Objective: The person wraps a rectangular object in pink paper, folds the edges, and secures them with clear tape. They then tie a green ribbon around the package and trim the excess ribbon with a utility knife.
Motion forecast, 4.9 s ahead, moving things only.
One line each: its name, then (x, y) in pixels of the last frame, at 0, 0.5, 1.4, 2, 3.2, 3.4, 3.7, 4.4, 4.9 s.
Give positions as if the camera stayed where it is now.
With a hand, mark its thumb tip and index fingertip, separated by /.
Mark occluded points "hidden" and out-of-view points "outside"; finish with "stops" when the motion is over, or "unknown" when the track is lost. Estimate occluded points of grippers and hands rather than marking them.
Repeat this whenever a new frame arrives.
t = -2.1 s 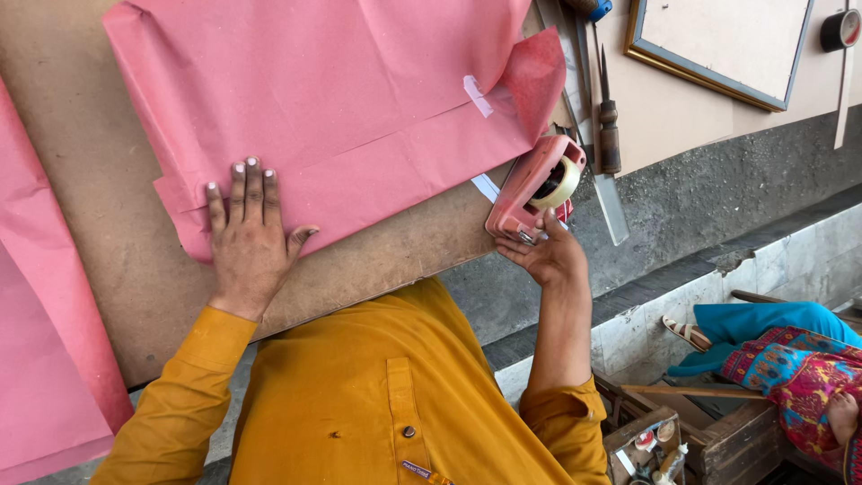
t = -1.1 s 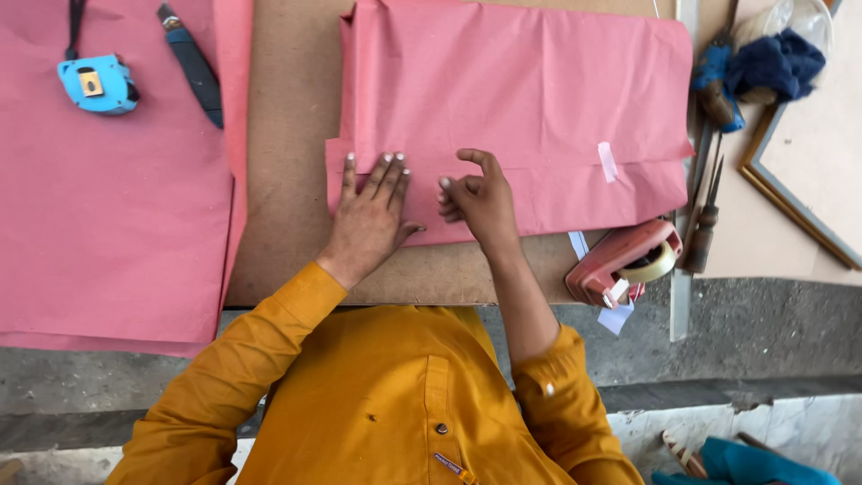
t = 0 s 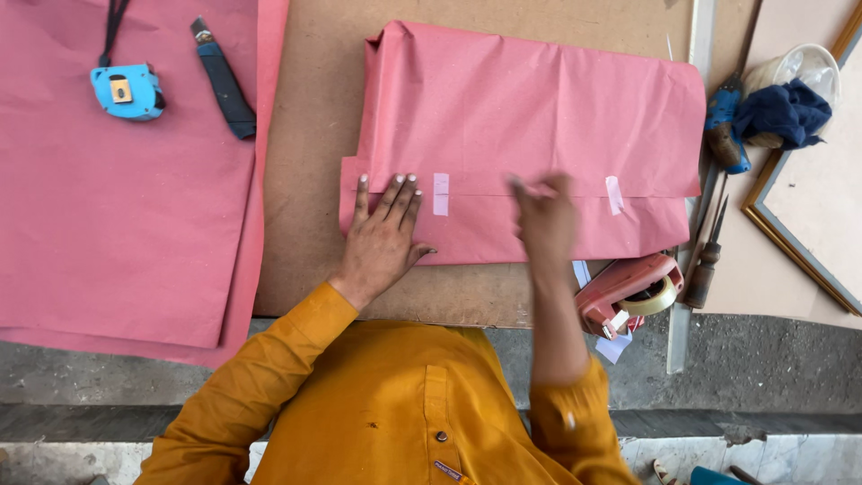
pink paper-wrapped package: (528, 148) (528, 148) (528, 148) (528, 148) (528, 148) (532, 164) (518, 171) (514, 160) (519, 165)
strip of clear tape: hidden hidden (601, 330) (545, 183) (562, 191) stops
left hand: (435, 250)/(416, 196) (517, 252)/(523, 187) (516, 250)/(517, 190) (510, 251)/(510, 189) (540, 134)/(536, 81) (557, 59)/(518, 65) (549, 71)/(519, 67) (579, 43)/(528, 35) (576, 52)/(522, 59)
right hand: (514, 193)/(535, 197) (620, 312)/(605, 309) (577, 328)/(574, 333) (535, 180)/(550, 186) (553, 277)/(541, 291) (534, 272)/(518, 263) (527, 251)/(517, 250) (524, 244)/(511, 239) (522, 247)/(506, 236)

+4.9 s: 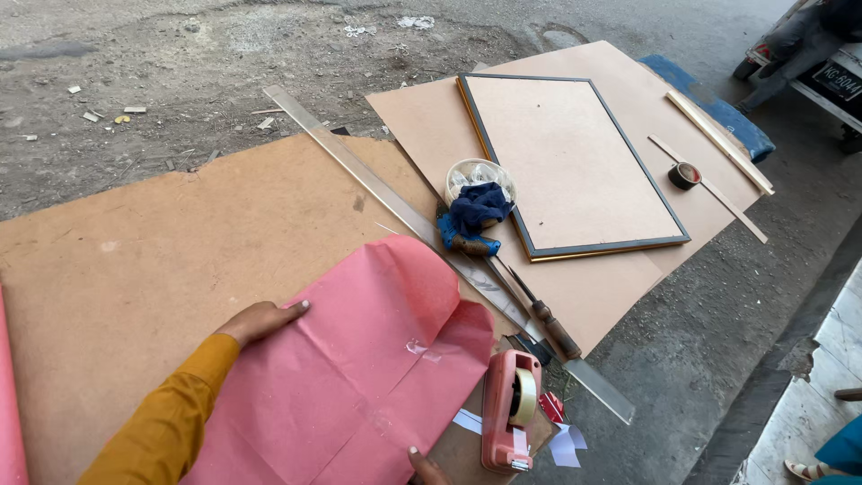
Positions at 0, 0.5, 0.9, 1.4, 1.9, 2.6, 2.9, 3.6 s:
pink paper-wrapped package: (337, 397) (313, 408) (320, 440) (300, 422) (297, 408) (306, 427) (294, 407) (302, 419)
left hand: (307, 306)/(288, 332) (219, 348)/(210, 382) (201, 450)/(209, 482) (208, 445)/(140, 478) (182, 329)/(164, 324) (186, 327)/(180, 323) (218, 317)/(208, 340) (192, 334)/(180, 316)
right hand: (414, 438)/(402, 438) (409, 385)/(408, 383) (384, 353)/(399, 356) (375, 346)/(404, 331) (310, 273)/(308, 262) (269, 304)/(283, 307) (270, 299)/(279, 299) (301, 283)/(302, 281)

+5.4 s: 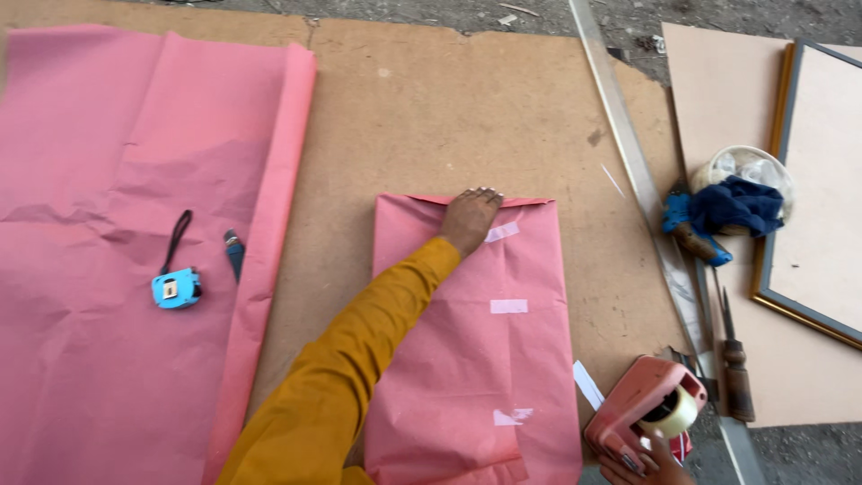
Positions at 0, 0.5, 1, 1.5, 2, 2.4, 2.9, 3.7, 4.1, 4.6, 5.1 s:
pink paper-wrapped package: (471, 339) (477, 325) (477, 342) (473, 332) (478, 332) (474, 333) (471, 334) (476, 329) (474, 332) (462, 325) (463, 328)
strip of clear tape: hidden hidden hidden (522, 189) (523, 210) stops
strip of clear tape: hidden hidden hidden hidden hidden hidden hidden (641, 450) (584, 403) (430, 203) (435, 209)
left hand: (490, 212)/(496, 199) (495, 211)/(500, 199) (492, 213)/(498, 198) (490, 216)/(496, 198) (494, 217)/(497, 201) (492, 214)/(497, 196) (425, 221)/(430, 215) (432, 220)/(432, 217) (429, 222)/(427, 218) stops

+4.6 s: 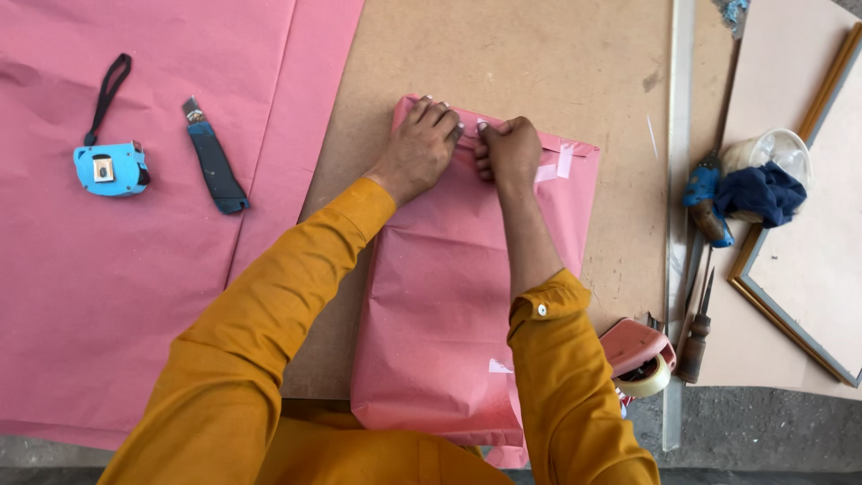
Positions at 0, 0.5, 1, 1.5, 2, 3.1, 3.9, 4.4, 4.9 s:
pink paper-wrapped package: (465, 276) (464, 279) (476, 270) (491, 332) (512, 377) (520, 408) (514, 393) (525, 422) (524, 412)
strip of clear tape: (481, 128) (482, 137) (484, 149) hidden hidden hidden hidden hidden hidden
left hand: (454, 140)/(453, 127) (455, 146)/(457, 133) (434, 153)/(458, 134) outside/(352, 465) (366, 481)/(360, 477) outside (398, 435)/(400, 426) (397, 419)/(396, 415) (409, 442)/(384, 449)
right hand: (481, 121)/(491, 135) (482, 148)/(523, 126) (524, 144)/(572, 115) outside (559, 468)/(566, 471) outside (553, 436)/(541, 425) outside (481, 469)/(489, 450)

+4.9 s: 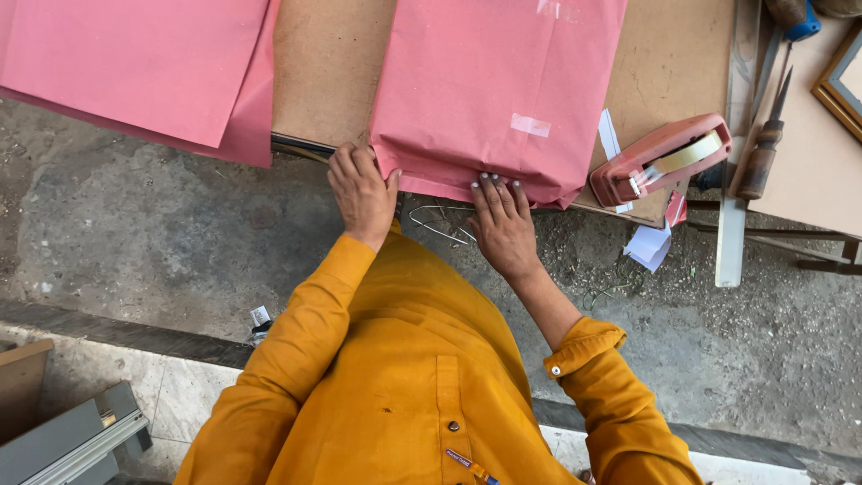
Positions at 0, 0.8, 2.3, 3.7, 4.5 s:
pink paper-wrapped package: (496, 74) (488, 79) (487, 83) (499, 49) (484, 74)
left hand: (399, 173)/(371, 152) (392, 183)/(396, 162) (395, 179)/(399, 164) (496, 190)/(497, 185) (499, 196)/(495, 194)
right hand: (470, 217)/(476, 183) (528, 210)/(523, 187) (523, 212)/(539, 195) (560, 201)/(569, 194) (648, 193)/(628, 199)

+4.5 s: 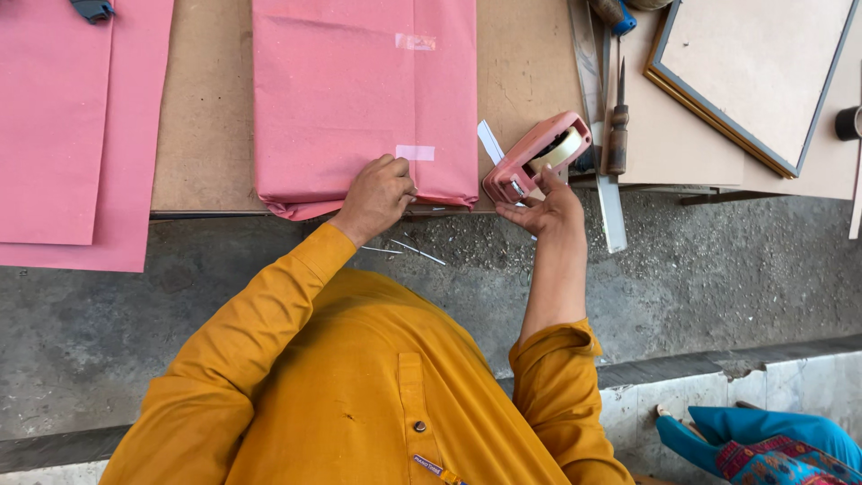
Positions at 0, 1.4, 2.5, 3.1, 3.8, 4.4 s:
pink paper-wrapped package: (366, 81) (348, 85) (351, 85) (342, 79) (343, 91) (352, 103)
left hand: (411, 196)/(407, 195) (406, 191)/(402, 195) (404, 184)/(404, 176) (278, 213)/(272, 207) (283, 212)/(275, 206) (289, 206)/(283, 202)
right hand: (547, 167)/(532, 175) (439, 202)/(439, 173) (431, 187)/(460, 110) (541, 190)/(554, 195) (552, 180)/(537, 177) (514, 193)/(512, 210)

